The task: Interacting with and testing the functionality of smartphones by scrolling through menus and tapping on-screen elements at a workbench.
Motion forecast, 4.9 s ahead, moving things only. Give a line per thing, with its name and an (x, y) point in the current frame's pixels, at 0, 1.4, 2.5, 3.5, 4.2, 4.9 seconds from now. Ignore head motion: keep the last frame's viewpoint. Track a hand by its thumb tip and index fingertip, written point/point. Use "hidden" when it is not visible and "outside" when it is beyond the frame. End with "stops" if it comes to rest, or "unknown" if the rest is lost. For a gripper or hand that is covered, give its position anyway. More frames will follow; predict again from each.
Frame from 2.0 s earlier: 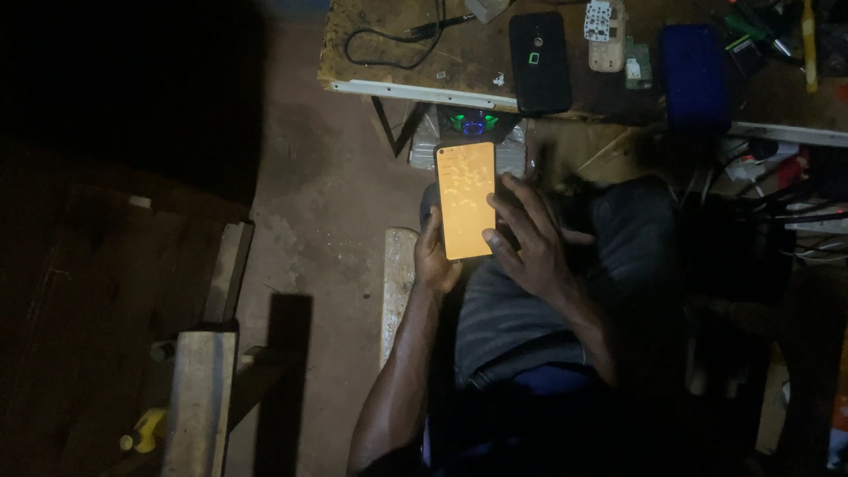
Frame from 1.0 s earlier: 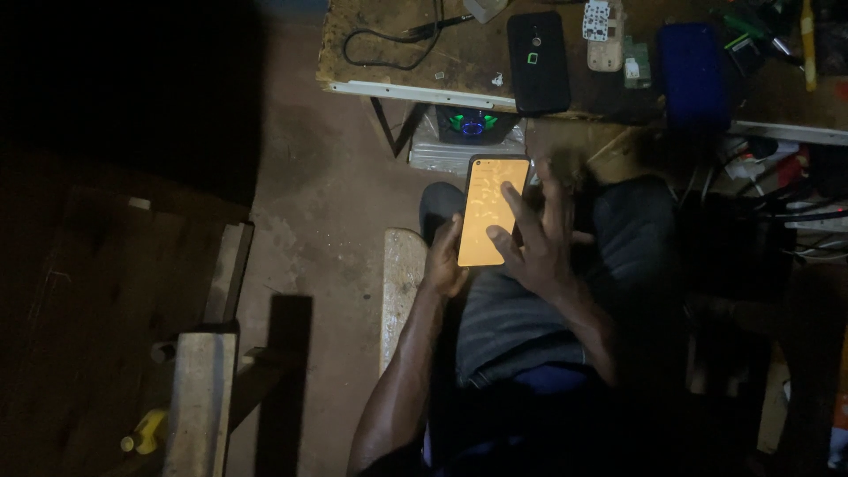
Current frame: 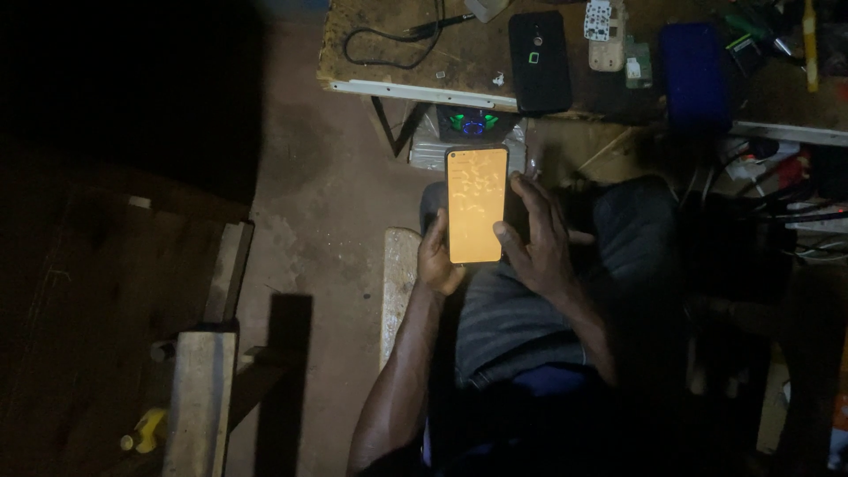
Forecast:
smartphone with lit screen: (477, 205) (470, 204) (485, 195) (479, 182) (492, 163) (441, 159)
left hand: (446, 206)/(476, 203) (439, 205)/(468, 201) (455, 193)/(476, 191) (447, 184)/(471, 184) (459, 172)/(475, 176) (413, 170)/(441, 160)
right hand: (496, 225)/(514, 180) (493, 219)/(497, 188) (493, 217)/(500, 196) unknown

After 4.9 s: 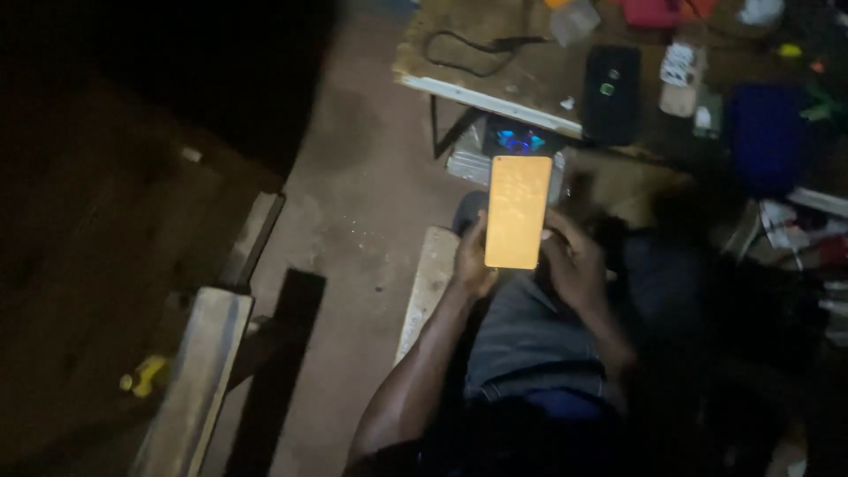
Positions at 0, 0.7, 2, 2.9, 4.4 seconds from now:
smartphone with lit screen: (518, 212) (536, 218) (547, 243) (556, 246) (613, 251)
left hand: (488, 210)/(517, 214) (506, 218)/(531, 221) (530, 241)/(531, 227) (537, 249)/(543, 233) (577, 235)/(599, 230)
right hand: (542, 230)/(539, 213) (540, 242)/(558, 222) (571, 274)/(576, 260) (569, 304)/(568, 291) (634, 287)/(639, 274)

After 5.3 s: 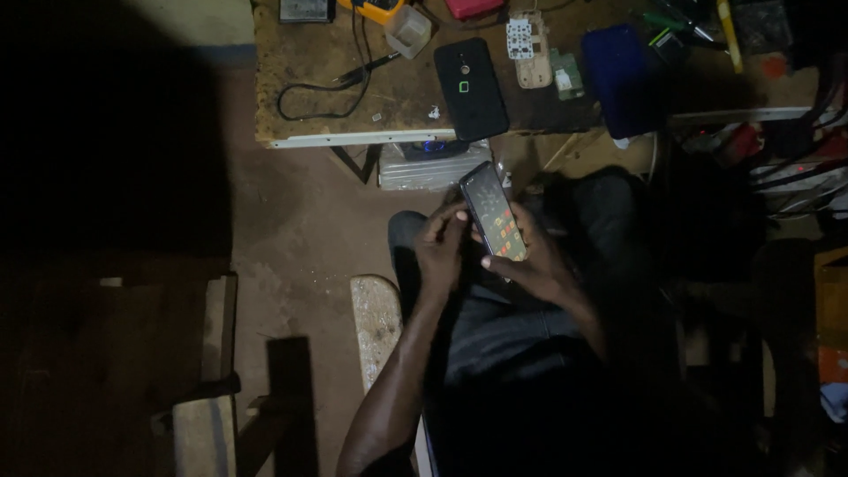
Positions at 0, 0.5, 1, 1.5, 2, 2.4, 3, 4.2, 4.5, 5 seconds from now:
left hand: (462, 214)/(465, 204) (463, 218)/(465, 214) (464, 220)/(469, 217) (466, 225)/(469, 215) (464, 216)/(471, 211) (468, 217)/(474, 218) (457, 222)/(458, 215) (477, 221)/(479, 217) (480, 221)/(482, 215) (477, 224)/(481, 223)
right hand: (478, 268)/(497, 205) (485, 275)/(491, 206) (484, 278)/(499, 210) (483, 269)/(516, 199) (487, 268)/(520, 197) (491, 267)/(523, 194) (487, 268)/(525, 199) (477, 274)/(513, 201) (483, 275)/(516, 205) (501, 274)/(529, 195)

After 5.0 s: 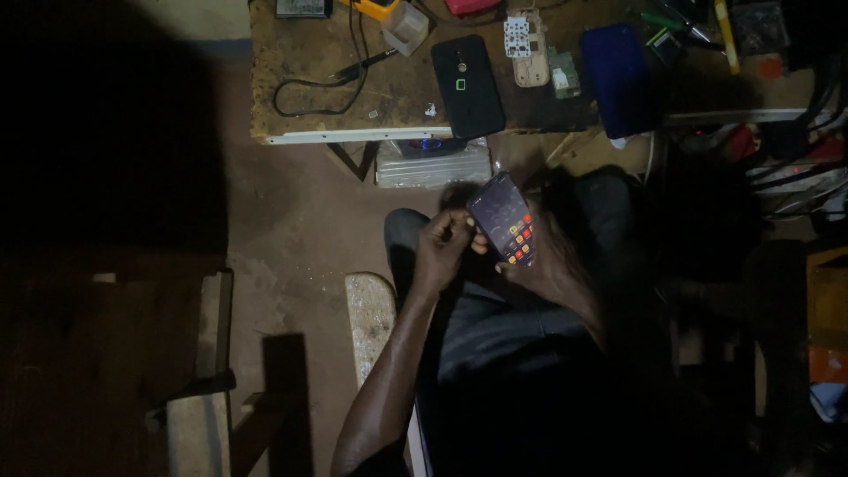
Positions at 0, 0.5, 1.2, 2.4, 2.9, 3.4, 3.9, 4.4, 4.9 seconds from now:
smartphone with lit screen: (504, 221) (496, 222) (490, 221) (512, 236) (510, 239) (515, 238) (526, 231) (543, 227) (562, 218)
black SIM tray: hidden hidden hidden (467, 211) (459, 213) (448, 208) (396, 134) (418, 94) (429, 140)
green SIM card: hidden hidden hidden (473, 207) (466, 209) (454, 204) (401, 130) (424, 90) (430, 93)
left hand: (473, 222)/(477, 221) (458, 223)/(461, 221) (454, 224)/(456, 222) (452, 216)/(458, 216) (460, 213)/(459, 214) (440, 209)/(436, 214) (388, 140)/(386, 146) (411, 98)/(408, 103) (444, 100)/(447, 91)
right hand: (496, 272)/(525, 193) (498, 268)/(526, 199) (484, 269)/(521, 205) (530, 227)/(520, 225) (528, 225)/(518, 228) (535, 223)/(525, 226) (547, 217)/(536, 223) (563, 213)/(550, 215) (580, 209)/(566, 209)

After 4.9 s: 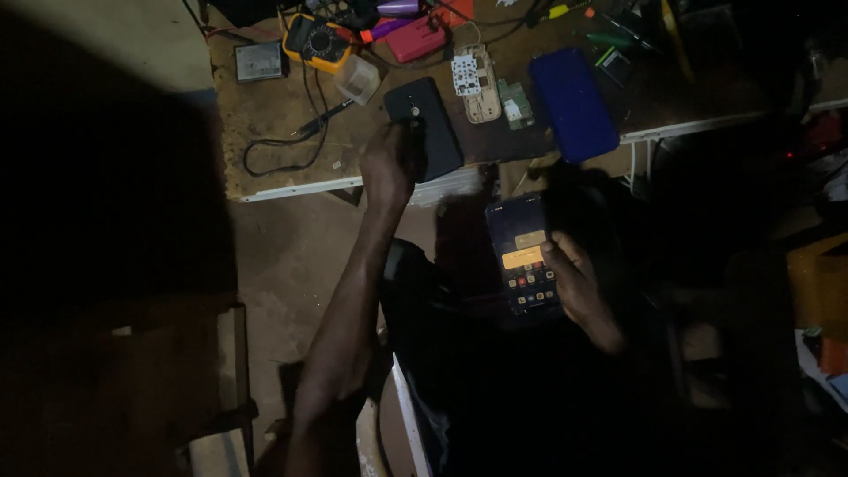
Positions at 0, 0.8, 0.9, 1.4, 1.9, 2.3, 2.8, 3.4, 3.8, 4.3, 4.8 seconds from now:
smartphone with lit screen: (525, 254) (472, 272) (456, 286) (352, 292) (361, 304) (351, 300) (371, 306) stops
black SIM tray: (392, 186) (415, 261) (396, 273) (343, 307) (355, 302) (355, 297) (374, 300) (386, 294) stops
white SIM card: (311, 193) (311, 193) (311, 193) (311, 193) (325, 241) (334, 277) (346, 320) (366, 313) (349, 316) stops
left hand: (407, 142)/(409, 134) (405, 259)/(404, 270) (383, 270)/(383, 276) (337, 307)/(343, 302) (351, 307)/(353, 308) (349, 303)/(349, 305) (368, 299)/(365, 299) (379, 297)/(377, 299) stops
right hand: (540, 245)/(529, 244) (479, 258)/(469, 251) (462, 279)/(455, 274) (356, 263)/(360, 260) (356, 153)/(359, 153) (336, 164)/(341, 156) (392, 286)/(391, 277) (401, 276)/(399, 269) (390, 282)/(385, 271) (391, 284)/(387, 272) (392, 291)/(387, 279)

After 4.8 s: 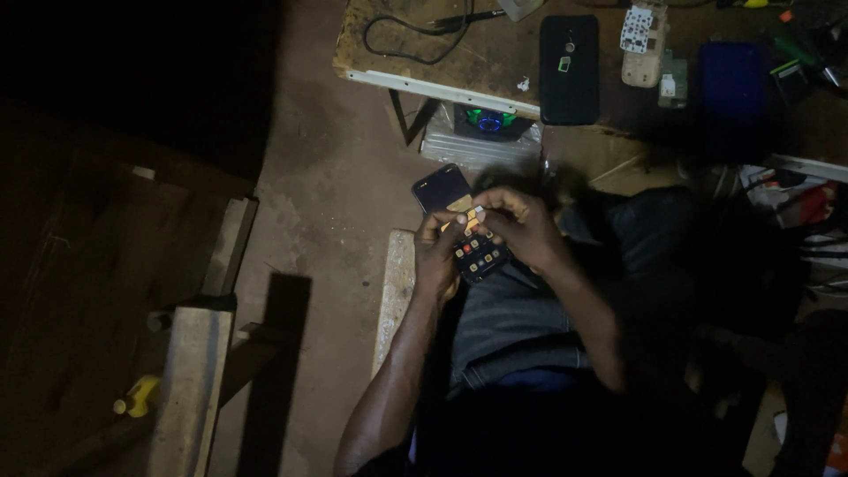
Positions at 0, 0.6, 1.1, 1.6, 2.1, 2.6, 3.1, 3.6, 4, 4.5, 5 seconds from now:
smartphone with lit screen: (460, 223) (461, 224) (461, 223) (463, 224) (469, 224) (503, 219) (500, 223) (503, 224) (501, 225) (496, 232) (472, 258)
black SIM tray: (472, 215) (473, 214) (476, 215) (471, 213) (480, 221) (453, 213) (451, 213) (452, 214) (453, 214) hidden hidden
white SIM card: (478, 211) (479, 212) (481, 211) (477, 210) (486, 217) (460, 210) (458, 211) (458, 212) (457, 213) hidden hidden
left hand: (470, 214)/(463, 218) (469, 216)/(463, 220) (476, 218)/(470, 221) (468, 217)/(461, 219) (475, 225)/(467, 224) (444, 215)/(439, 226) (442, 217)/(437, 223) (445, 214)/(441, 223) (444, 214)/(439, 222) (445, 217)/(446, 222) (432, 245)/(445, 188)
right hand: (481, 214)/(477, 202) (483, 215)/(482, 210) (484, 211)/(481, 205) (500, 197)/(497, 198) (486, 224)/(482, 207) (518, 206)/(511, 203) (517, 211)/(509, 206) (518, 213)/(511, 207) (517, 217)/(512, 207) (514, 220)/(507, 211) (486, 242)/(486, 238)

